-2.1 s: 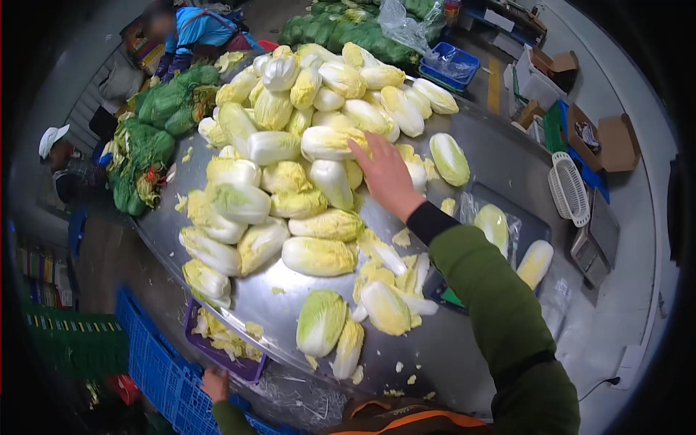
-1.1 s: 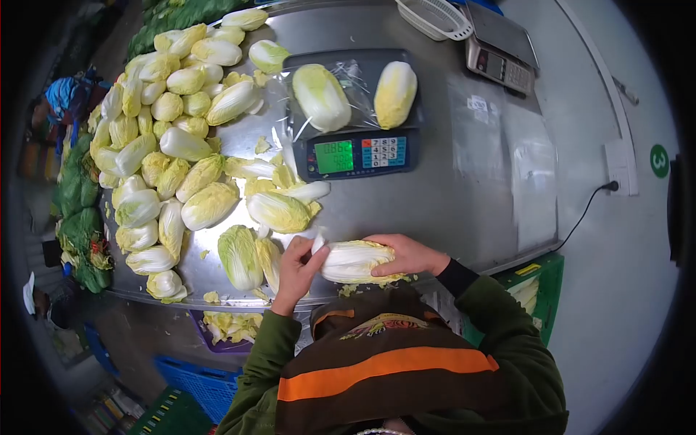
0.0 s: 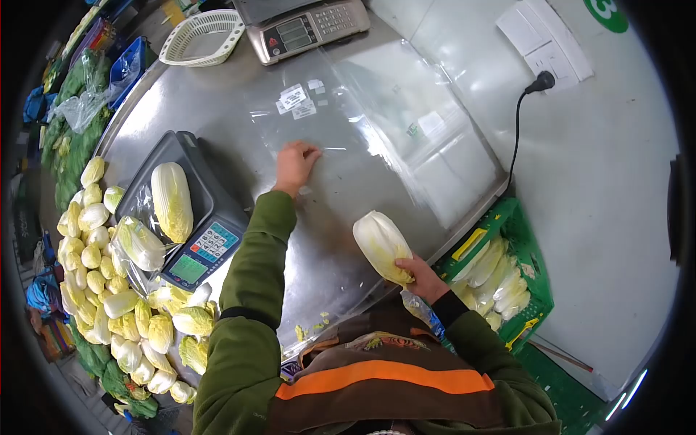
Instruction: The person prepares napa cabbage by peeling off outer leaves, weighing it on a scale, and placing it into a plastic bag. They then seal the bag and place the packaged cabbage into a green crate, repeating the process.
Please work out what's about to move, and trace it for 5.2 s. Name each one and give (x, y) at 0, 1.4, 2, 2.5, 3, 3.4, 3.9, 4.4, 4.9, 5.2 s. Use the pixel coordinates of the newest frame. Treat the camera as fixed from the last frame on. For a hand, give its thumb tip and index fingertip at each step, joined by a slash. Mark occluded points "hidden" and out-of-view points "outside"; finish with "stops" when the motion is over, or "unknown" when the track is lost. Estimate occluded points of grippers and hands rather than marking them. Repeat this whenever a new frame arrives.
pale yellow napa cabbage: (383, 247) (327, 241) (309, 224) (279, 274) stops
yellow and white napa cabbage: (172, 201) (172, 201) (172, 201) (172, 201) (173, 195) (338, 278) (348, 300) (300, 277) (303, 286) (299, 270)
clear plastic bag with label: (299, 136) (319, 246) (311, 262) (292, 266) (278, 230) (290, 256) (310, 284) (288, 284) (294, 293) (294, 291)
left hand: (318, 154)/(315, 150) (336, 307)/(292, 285) (307, 311)/(306, 302) (279, 293)/(274, 285) (296, 316)/(291, 309) (295, 291)/(293, 288) (344, 322)/(340, 316) (321, 343)/(320, 337) (283, 339)/(281, 335) (288, 348)/(286, 346)
right hand: (395, 263)/(385, 245) (326, 272)/(327, 260) (321, 239)/(312, 235) (324, 310)/(321, 308) (161, 210)/(175, 171) (359, 303)/(337, 281) (362, 314)/(347, 300) (308, 298)/(306, 284) (309, 327)/(308, 312) (301, 298)/(317, 283)

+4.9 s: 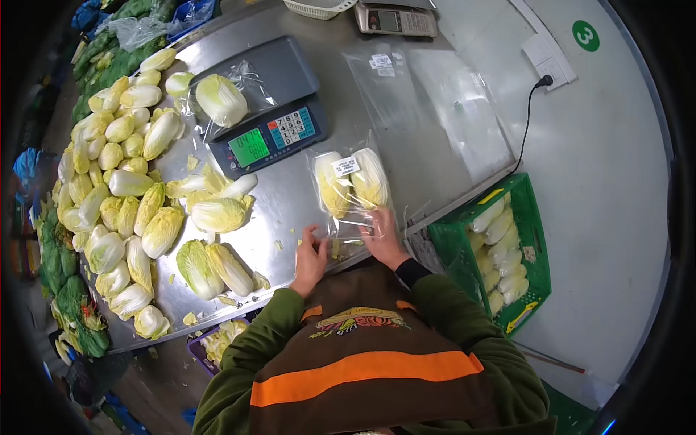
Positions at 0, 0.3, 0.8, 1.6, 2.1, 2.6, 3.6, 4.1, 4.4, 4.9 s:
pale yellow napa cabbage: (332, 183) (332, 183) (332, 183) (332, 183) (332, 183) (339, 204) (348, 207) (509, 280) (514, 274) (511, 256)
yellow and white napa cabbage: (369, 179) (364, 171) (365, 186) (365, 186) (365, 186) (379, 210) (394, 216) (515, 300) (520, 293) (521, 272)
clear plastic bag with label: (352, 192) (352, 191) (354, 204) (356, 213) (359, 214) (366, 217) (383, 218) (516, 290) (519, 284) (516, 263)
left hand: (325, 240)/(324, 237) (334, 245)/(332, 243) (327, 260)/(326, 264) (327, 269)/(329, 271) (331, 263)/(334, 252) (309, 229)/(309, 227) (365, 230)/(365, 214) (528, 280)/(521, 275) (519, 272)/(517, 262) (512, 249)/(520, 240)
right hand: (358, 229)/(366, 206) (357, 199)/(374, 190) (373, 250)/(380, 235) (345, 283)/(347, 279) (424, 253)/(422, 245) (433, 223)/(435, 220) (403, 247)/(416, 210) (509, 300)/(507, 294) (517, 291)/(517, 292) (503, 277)/(506, 276)

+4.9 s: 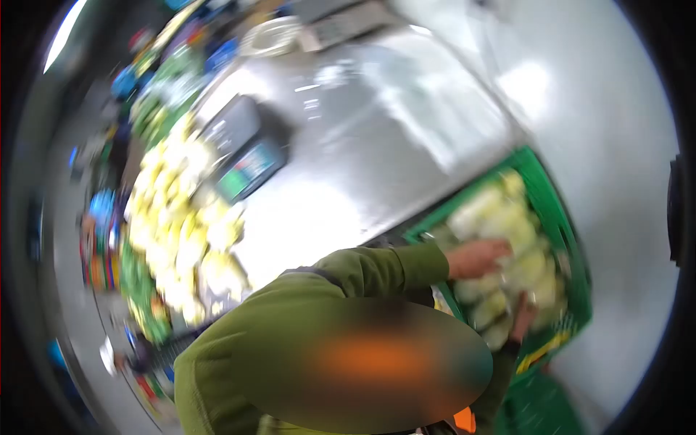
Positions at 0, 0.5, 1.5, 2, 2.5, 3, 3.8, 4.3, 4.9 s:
bagged pale green napa cabbage: (201, 158) (200, 158) (240, 130) (325, 149) (556, 339) (537, 314) hidden hidden hidden
large green napa cabbage: hidden hidden hidden hidden hidden hidden (211, 267) (210, 152) (230, 129)
left hand: (495, 264)/(509, 251) (196, 161)/(190, 165) (228, 140)/(233, 125) (307, 152)/(317, 135) (468, 317)/(477, 301) (372, 290)/(374, 281) (209, 277)/(219, 275) (176, 218)/(176, 213) (198, 231)/(202, 229)
right hand: (522, 295)/(531, 293) (449, 207)/(457, 195) (269, 170)/(281, 168) (316, 207)/(358, 169) (539, 338)/(550, 355) (533, 324)/(532, 314) (239, 236)/(240, 225) (198, 148)/(206, 143) (256, 130)/(268, 118)

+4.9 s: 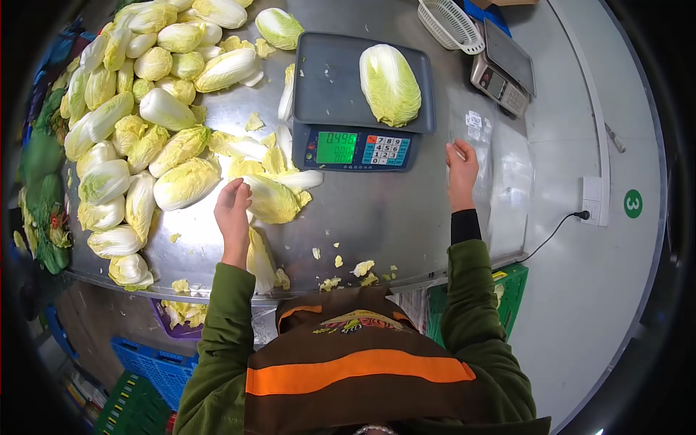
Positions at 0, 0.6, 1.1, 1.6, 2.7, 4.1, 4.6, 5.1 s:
large green napa cabbage: (389, 84) (389, 84) (441, 146) (487, 253) (467, 228) (431, 245) (419, 239) (399, 282)
clear plastic bag with label: hidden hidden hidden (467, 141) (476, 216) (422, 241) (402, 247) (393, 289)
left hand: (243, 186)/(242, 180) (270, 191)/(269, 186) (396, 199)/(390, 197) (481, 167)/(478, 163) (462, 233)/(467, 203) (396, 271)/(386, 240) (381, 281)/(375, 281) (362, 328)/(354, 333)
right hand: (447, 144)/(457, 140) (409, 97)/(420, 101) (471, 180)/(456, 161) (500, 268)/(490, 253) (470, 245)/(465, 234) (429, 252)/(428, 245) (431, 243)/(415, 234) (390, 331)/(387, 330)

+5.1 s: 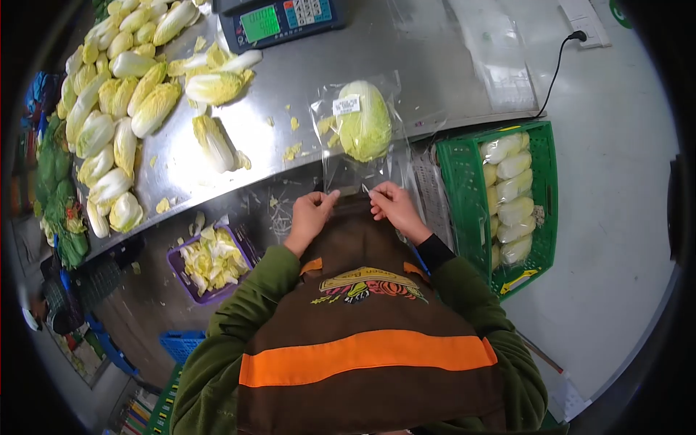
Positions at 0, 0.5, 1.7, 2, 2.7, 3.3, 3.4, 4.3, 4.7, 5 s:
large green napa cabbage: (363, 121) (363, 121) (363, 121) (363, 122) (373, 120) (462, 126) (480, 162) (541, 271) (521, 254) (531, 260)
clear plastic bag with label: (361, 136) (360, 144) (363, 143) (364, 136) (378, 121) (469, 126) (484, 161) (541, 271) (522, 255) (530, 261)
left hand: (336, 194)/(331, 207) (328, 206)/(336, 210) (316, 194)/(315, 180) (324, 187)/(323, 185) (330, 167)/(329, 132) (490, 89)/(476, 96) (519, 130)/(505, 135) (513, 265)/(521, 259) (517, 257)/(521, 252) (543, 263)/(544, 261)
right hand: (373, 193)/(372, 195) (337, 216)/(339, 210) (433, 206)/(431, 198) (407, 178)/(407, 171) (404, 173)/(416, 148) (500, 159)/(516, 136) (507, 189)/(511, 168) (537, 276)/(552, 285) (530, 257)/(527, 270) (536, 260)/(531, 267)

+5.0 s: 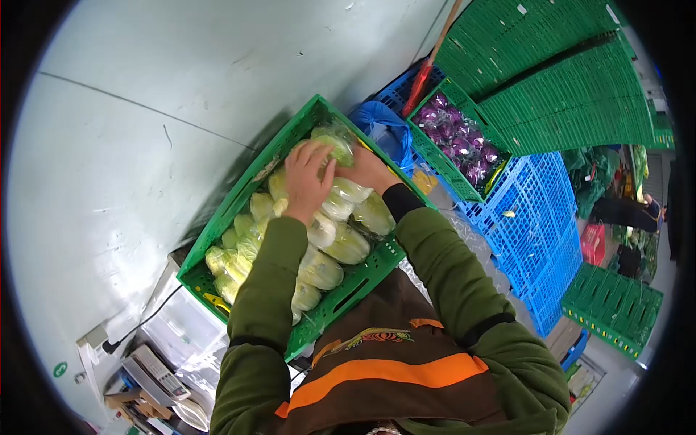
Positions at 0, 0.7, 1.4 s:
large green napa cabbage: (333, 147) (344, 164) (343, 166)
clear plastic bag with label: (335, 144) (344, 161) (343, 166)
left hand: (327, 157)/(321, 152) (322, 154)/(317, 145) (223, 316)/(232, 312)
right hand: (330, 168)/(343, 142) (368, 204)/(363, 183) (368, 157)/(379, 160)

